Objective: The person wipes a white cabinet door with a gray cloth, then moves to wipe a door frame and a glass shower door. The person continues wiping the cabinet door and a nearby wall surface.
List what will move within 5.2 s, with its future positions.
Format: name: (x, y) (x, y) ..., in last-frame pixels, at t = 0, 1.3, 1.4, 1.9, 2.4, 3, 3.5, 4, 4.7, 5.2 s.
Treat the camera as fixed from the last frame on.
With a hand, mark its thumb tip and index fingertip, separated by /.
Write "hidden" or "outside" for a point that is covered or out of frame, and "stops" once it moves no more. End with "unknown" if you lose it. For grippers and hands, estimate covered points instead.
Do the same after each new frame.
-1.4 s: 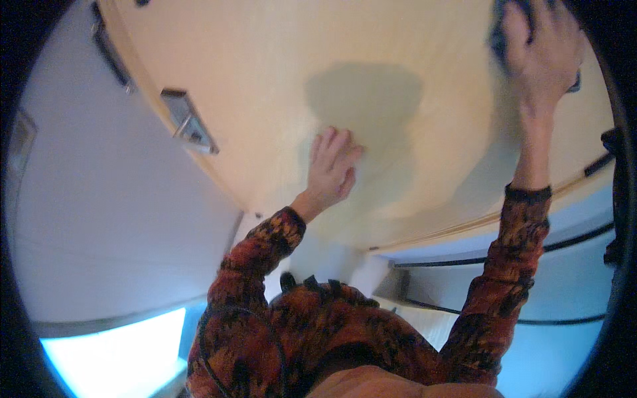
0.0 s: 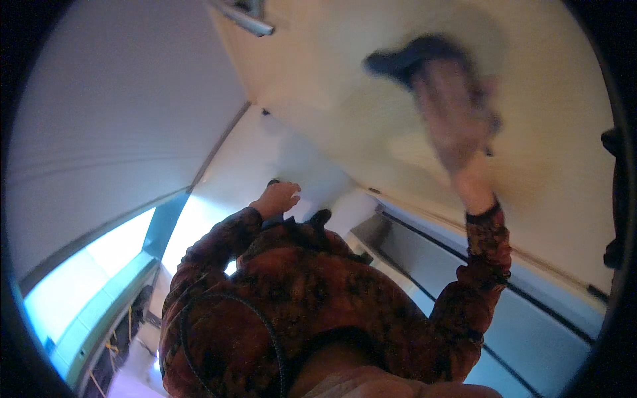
gray cloth: (433, 70) (331, 141) (325, 130) (482, 221) (438, 208) (542, 275) (501, 279) (512, 271) (581, 300) (527, 280)
left hand: (297, 197)/(297, 192) (409, 67)/(398, 68) (410, 66)/(398, 68) (407, 60)/(401, 69) (469, 145)/(468, 146) (469, 135)/(460, 137) (466, 136)/(458, 136) (468, 137)/(457, 137) (496, 148)/(482, 147) (509, 147)/(491, 149)
right hand: (433, 106)/(430, 82) (354, 141)/(347, 135) (342, 128)/(333, 120) (513, 254)/(517, 233) (447, 211)/(447, 215) (537, 256)/(550, 264) (505, 281)/(508, 286) (512, 258)/(518, 270) (586, 306)/(587, 313) (525, 278)/(532, 280)

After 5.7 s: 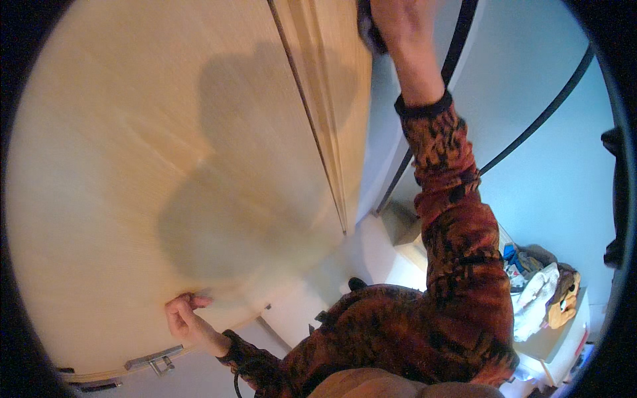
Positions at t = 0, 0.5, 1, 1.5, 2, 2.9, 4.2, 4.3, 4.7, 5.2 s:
gray cloth: (371, 25) (370, 158) (203, 180) (106, 132) (212, 279) (109, 343) (54, 332) (65, 332) (199, 300) (211, 335)
left hand: (176, 301)/(188, 299) (176, 302)/(187, 300) (187, 289)/(197, 290) (205, 296)/(208, 295) (212, 319)/(212, 316) outside outside outside outside outside
right hand: outside (369, 167)/(372, 151) (221, 236)/(200, 229) (125, 161)/(88, 138) (219, 290)/(211, 291) (110, 348)/(103, 350) unknown

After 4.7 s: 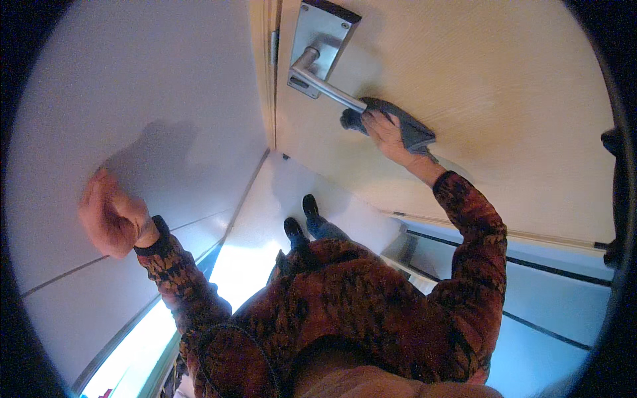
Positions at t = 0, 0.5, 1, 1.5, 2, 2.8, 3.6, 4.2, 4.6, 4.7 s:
gray cloth: (390, 122) (297, 127) (230, 44) (251, 95) outside outside hidden (162, 252) (95, 351) (128, 329)
left hand: (112, 189)/(90, 186) (119, 174)/(102, 164) (113, 199)/(91, 190) (115, 145)/(101, 130) (74, 219)/(41, 202) (94, 249)/(66, 251) (102, 249)/(89, 249) (165, 288)/(161, 286) (161, 318)/(157, 313) (170, 304)/(166, 299)
right hand: (373, 129)/(365, 118) (285, 130)/(280, 125) (227, 45)/(224, 31) (254, 90)/(259, 86) outside outside (120, 5)/outside (162, 236)/(155, 235) (100, 330)/(93, 343) (131, 318)/(126, 322)

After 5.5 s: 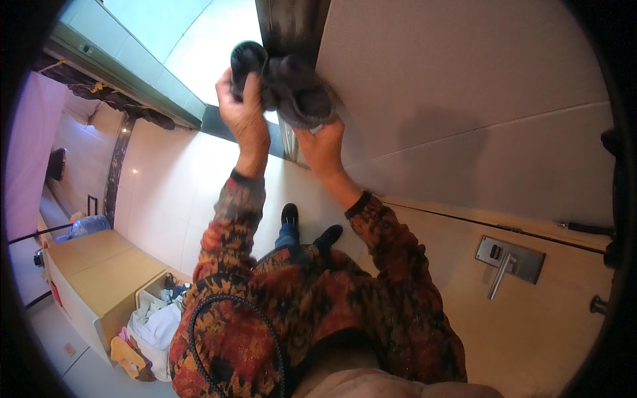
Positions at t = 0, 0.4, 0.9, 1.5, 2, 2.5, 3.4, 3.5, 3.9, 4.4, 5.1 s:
gray cloth: (284, 88) (298, 134) (370, 81) (356, 156) (463, 138) (438, 173) (510, 203) (534, 206) (487, 117) (523, 200) (412, 184)
left hand: (251, 83)/(247, 74) (287, 124)/(275, 119) (335, 89)/(319, 55) (330, 148)/(330, 140) (435, 126)/(443, 109) (400, 156)/(412, 148) (452, 176)/(463, 162) (463, 182)/(474, 170) (383, 55)/(399, 41) (318, 28)/outside (324, 29)/outside
right hand: (285, 122)/(297, 107) (311, 137)/(307, 140) (397, 121)/(413, 99) (374, 161)/(369, 154) (470, 172)/(497, 147) (456, 183)/(462, 176) (518, 227)/(522, 209) (531, 224)/(544, 211) (443, 115)/(456, 95) (505, 174)/(536, 184) (428, 185)/(430, 184)

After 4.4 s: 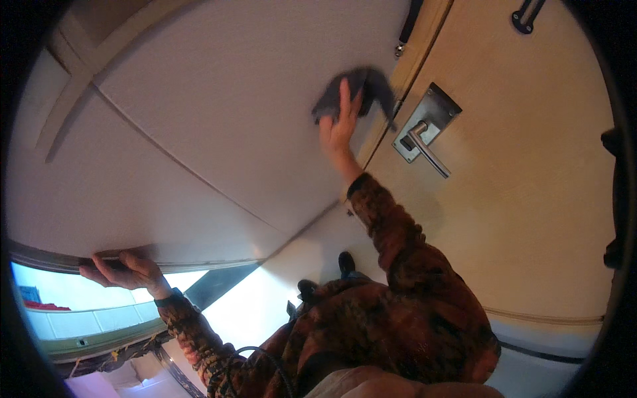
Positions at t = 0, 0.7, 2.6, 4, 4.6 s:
gray cloth: (355, 97) (316, 188) (184, 231) (232, 224) (123, 313)
left hand: (123, 260)/(94, 256) (129, 246)/(106, 249) (257, 351)/(256, 348) (265, 368)/(267, 365) (242, 365)/(244, 361)
right hand: (321, 108)/(341, 76) (322, 176)/(326, 170) (197, 246)/(195, 244) (239, 242)/(234, 239) (121, 317)/(118, 311)

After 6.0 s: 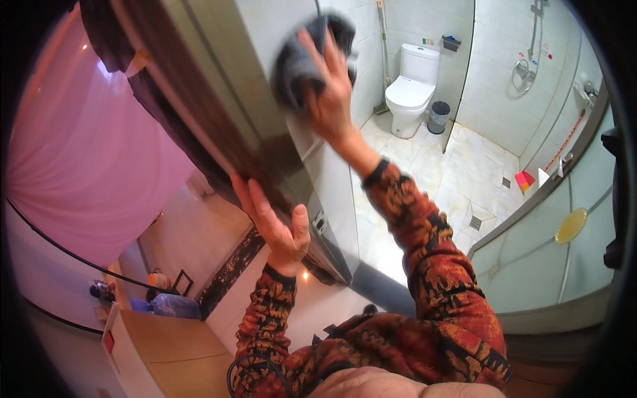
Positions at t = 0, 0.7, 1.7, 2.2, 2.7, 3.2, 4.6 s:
gray cloth: (311, 62) (329, 126) (329, 236) (351, 263) (327, 283) (299, 226) (321, 249)
left hand: (299, 205)/(246, 180) (288, 211)/(219, 196) (298, 198)/(230, 173) (310, 249)/(286, 222) (315, 277)/(321, 273) (317, 231)/(302, 222) (322, 247)/(319, 243)
right hand: (296, 82)/(297, 38) (329, 131)/(332, 98) (323, 252)/(327, 221) (353, 258)/(346, 257) (337, 299)/(328, 277) (339, 194)/(362, 143) (379, 190)/(386, 148)

